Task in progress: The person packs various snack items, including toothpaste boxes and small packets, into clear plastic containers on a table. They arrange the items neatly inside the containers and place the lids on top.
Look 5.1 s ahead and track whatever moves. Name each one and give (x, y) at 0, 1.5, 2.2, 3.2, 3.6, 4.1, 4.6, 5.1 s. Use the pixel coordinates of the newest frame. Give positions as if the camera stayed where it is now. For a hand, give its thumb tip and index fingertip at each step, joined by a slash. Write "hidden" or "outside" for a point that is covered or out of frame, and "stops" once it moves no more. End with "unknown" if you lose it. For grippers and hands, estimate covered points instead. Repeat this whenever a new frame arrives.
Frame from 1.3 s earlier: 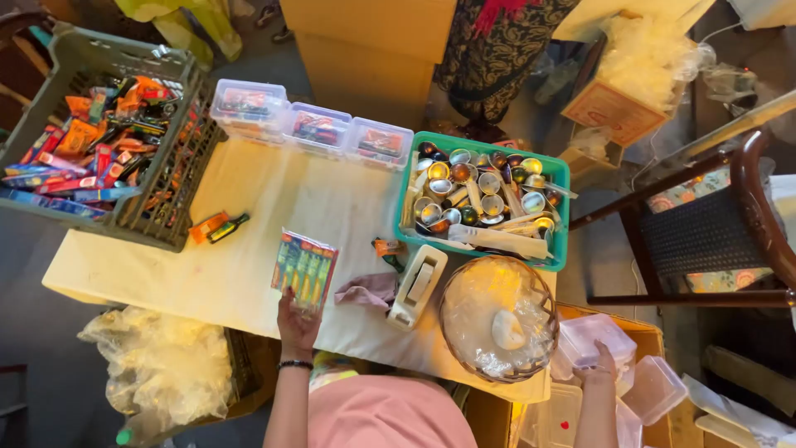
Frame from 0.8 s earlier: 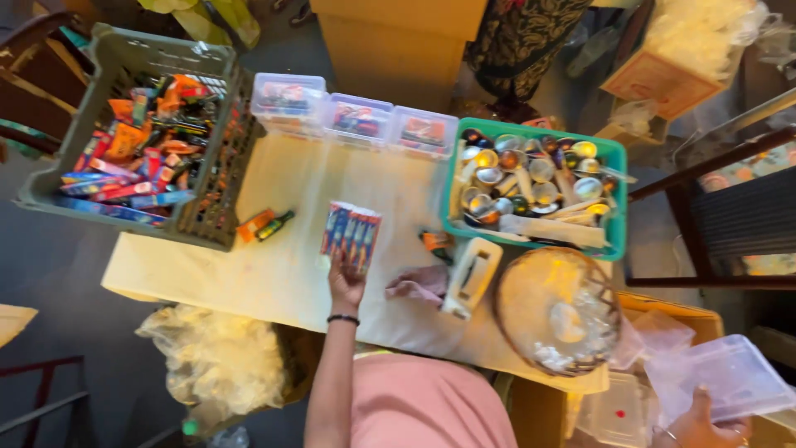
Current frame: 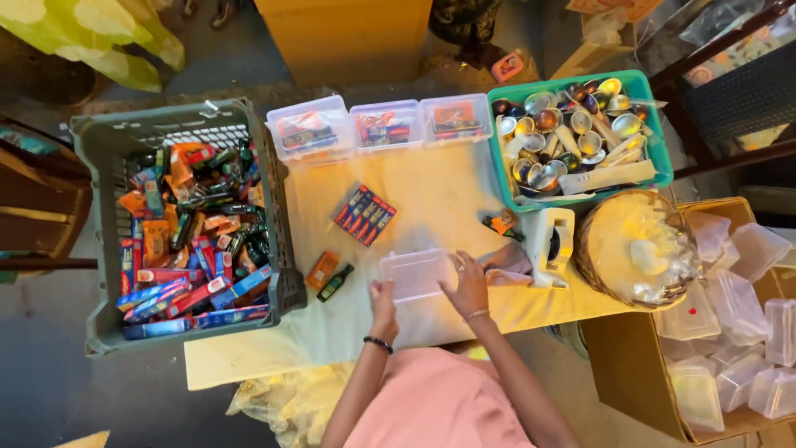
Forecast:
clear pack of toothpaste boxes: (364, 215) (375, 206) (432, 260) (431, 266) (431, 266) (432, 275) (435, 287) (436, 283)
clear plastic container with lid: (418, 274) (434, 285) (431, 284) (439, 298) stops
left hand: (390, 280)/(380, 278) (389, 224)/(367, 181) (431, 288)/(444, 235) (428, 273)/(423, 240) (424, 261)/(422, 246) (424, 273)/(429, 251) (403, 279)/(403, 277) (412, 279)/(408, 274)
right hand: (439, 283)/(448, 256) (462, 290)/(458, 284) (456, 298)/(455, 264) (463, 299)/(462, 266) (464, 297)/(461, 266) (458, 295)/(461, 249) (448, 276)/(447, 265) (448, 268)/(448, 260)

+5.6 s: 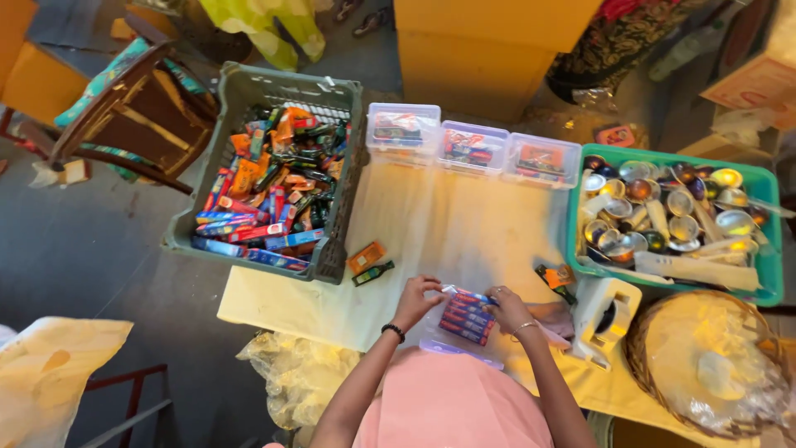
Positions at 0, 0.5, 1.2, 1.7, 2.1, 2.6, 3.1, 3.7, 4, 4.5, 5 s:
red and blue toothpaste box: hidden hidden hidden hidden (471, 301) (464, 302) (467, 303) (448, 298) (395, 270) (392, 246) (392, 246)
left hand: (445, 298)/(441, 290) (446, 298)/(447, 292) (450, 308)/(448, 298) (450, 304)/(451, 297) (445, 305)/(446, 294) (437, 306)/(439, 296) (441, 307)/(440, 295) (423, 302)/(427, 294) (376, 285)/(376, 276) (446, 304)/(442, 273) (455, 305)/(451, 302)
right hand: (484, 308)/(486, 297) (484, 308)/(485, 296) (494, 313)/(490, 302) (494, 310)/(491, 301) (501, 308)/(499, 304) (506, 306)/(503, 301) (497, 310)/(496, 305) (504, 310)/(502, 309) (503, 311)/(504, 310) (495, 317)/(499, 306) (501, 313)/(501, 313)

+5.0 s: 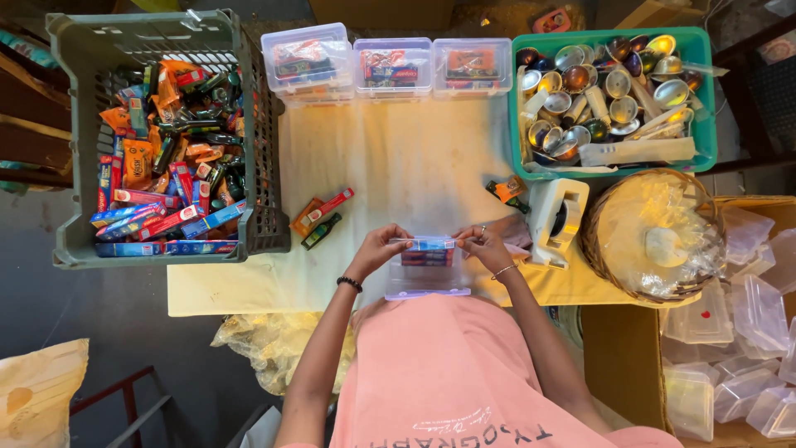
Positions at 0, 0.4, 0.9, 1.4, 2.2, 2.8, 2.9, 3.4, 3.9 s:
left hand: (411, 246)/(406, 244) (413, 236)/(408, 236) (417, 245)/(421, 244) (414, 238)/(423, 236) (403, 234)/(397, 222) (422, 262)/(411, 248) (416, 273)/(412, 251) (400, 259)/(393, 256) (402, 250)/(411, 246)
right hand: (459, 242)/(459, 241) (456, 236)/(458, 235) (461, 231)/(461, 231) (454, 249)/(454, 234) (459, 244)/(456, 237) (452, 268)/(449, 248) (452, 268)/(450, 249) (451, 261)/(454, 250) (450, 258)/(454, 244)

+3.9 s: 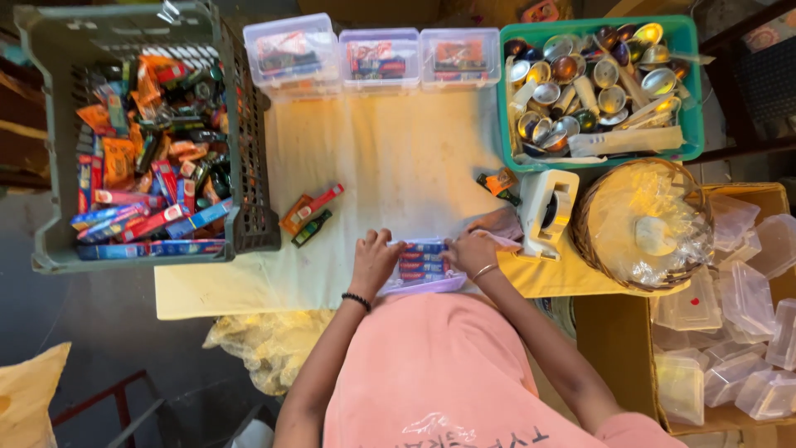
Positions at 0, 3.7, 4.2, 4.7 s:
clear pack of toothpaste boxes: (422, 261) (427, 265) (398, 118) (381, 46)
clear plastic container with lid: (422, 269) (425, 263) (398, 117) (382, 45)
left hand: (392, 249)/(402, 244) (208, 141)/(216, 138) unknown
right hand: (442, 255)/(445, 241) (426, 261)/(434, 237) (411, 130)/(428, 107) (391, 61)/(431, 48)

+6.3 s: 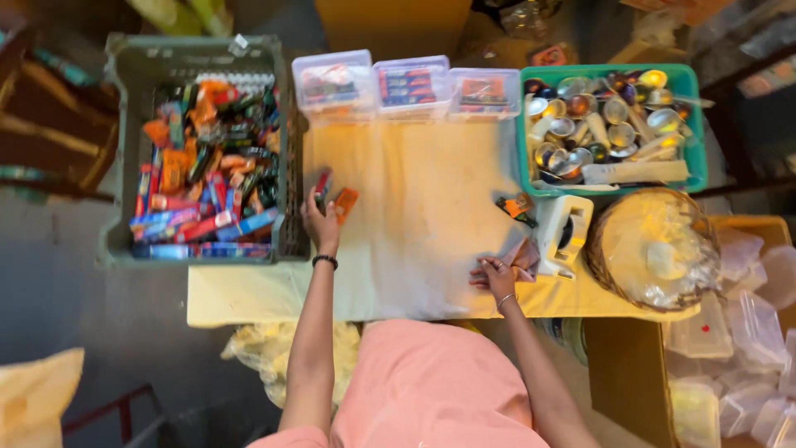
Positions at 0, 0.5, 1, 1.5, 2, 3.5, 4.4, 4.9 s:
small orange packet: (343, 204) (335, 193) (348, 188) stops
small dark green bottle: (323, 203) (322, 214) (334, 218) stops
small orange packet: (517, 205) (517, 205) (517, 205) (517, 205) (517, 205) (517, 205) (517, 205) (499, 214)
small clear plastic bag: hidden hidden hidden hidden hidden (459, 208) (449, 218) (438, 189)
left hand: (332, 204)/(312, 189) (336, 230)/(329, 205) (377, 257)/(362, 231) (591, 277)/(598, 271) (650, 218)/(655, 205) (441, 211)/(437, 210) (430, 203)/(431, 190) (434, 222)/(436, 208)
right hand: (482, 262)/(477, 260) (500, 281)/(503, 269) (602, 252)/(605, 239) (657, 242)/(683, 221) (658, 237)/(684, 219) (478, 218)/(486, 202) (467, 198)/(474, 198) (519, 194)/(532, 181)

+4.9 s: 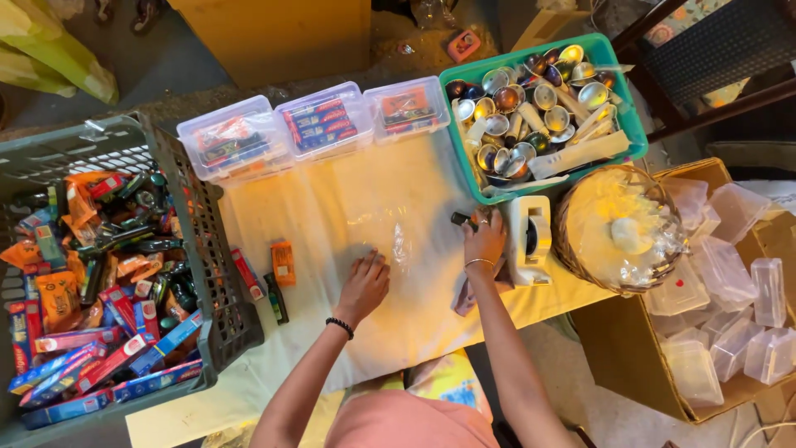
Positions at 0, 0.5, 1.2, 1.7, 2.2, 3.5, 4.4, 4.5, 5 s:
small orange packet: (284, 263) (284, 263) (284, 263) (284, 263) (284, 263) (284, 263) (429, 304) (425, 297) (394, 257)
small orange packet: (456, 241) (437, 262) (411, 290) (378, 273) (370, 262) (365, 259) stops
small clear plastic bag: (383, 241) (383, 241) (381, 244) (386, 255) (387, 254) (387, 262) (388, 258) (386, 257) (384, 248)
left hand: (388, 280)/(386, 265) (394, 274)/(394, 266) (393, 275)/(403, 253) (407, 285)/(409, 260) (412, 293)/(411, 265) (251, 269)/(243, 271) (397, 308)/(387, 295) (392, 300)/(388, 288) (397, 294)/(395, 291)
right hand: (467, 226)/(476, 209) (446, 287)/(445, 278) (423, 299)/(422, 289) (412, 286)/(413, 281) (411, 280)/(401, 277) (430, 293)/(424, 286) (438, 306)/(439, 295) (435, 301)/(439, 290) (410, 260)/(416, 262)

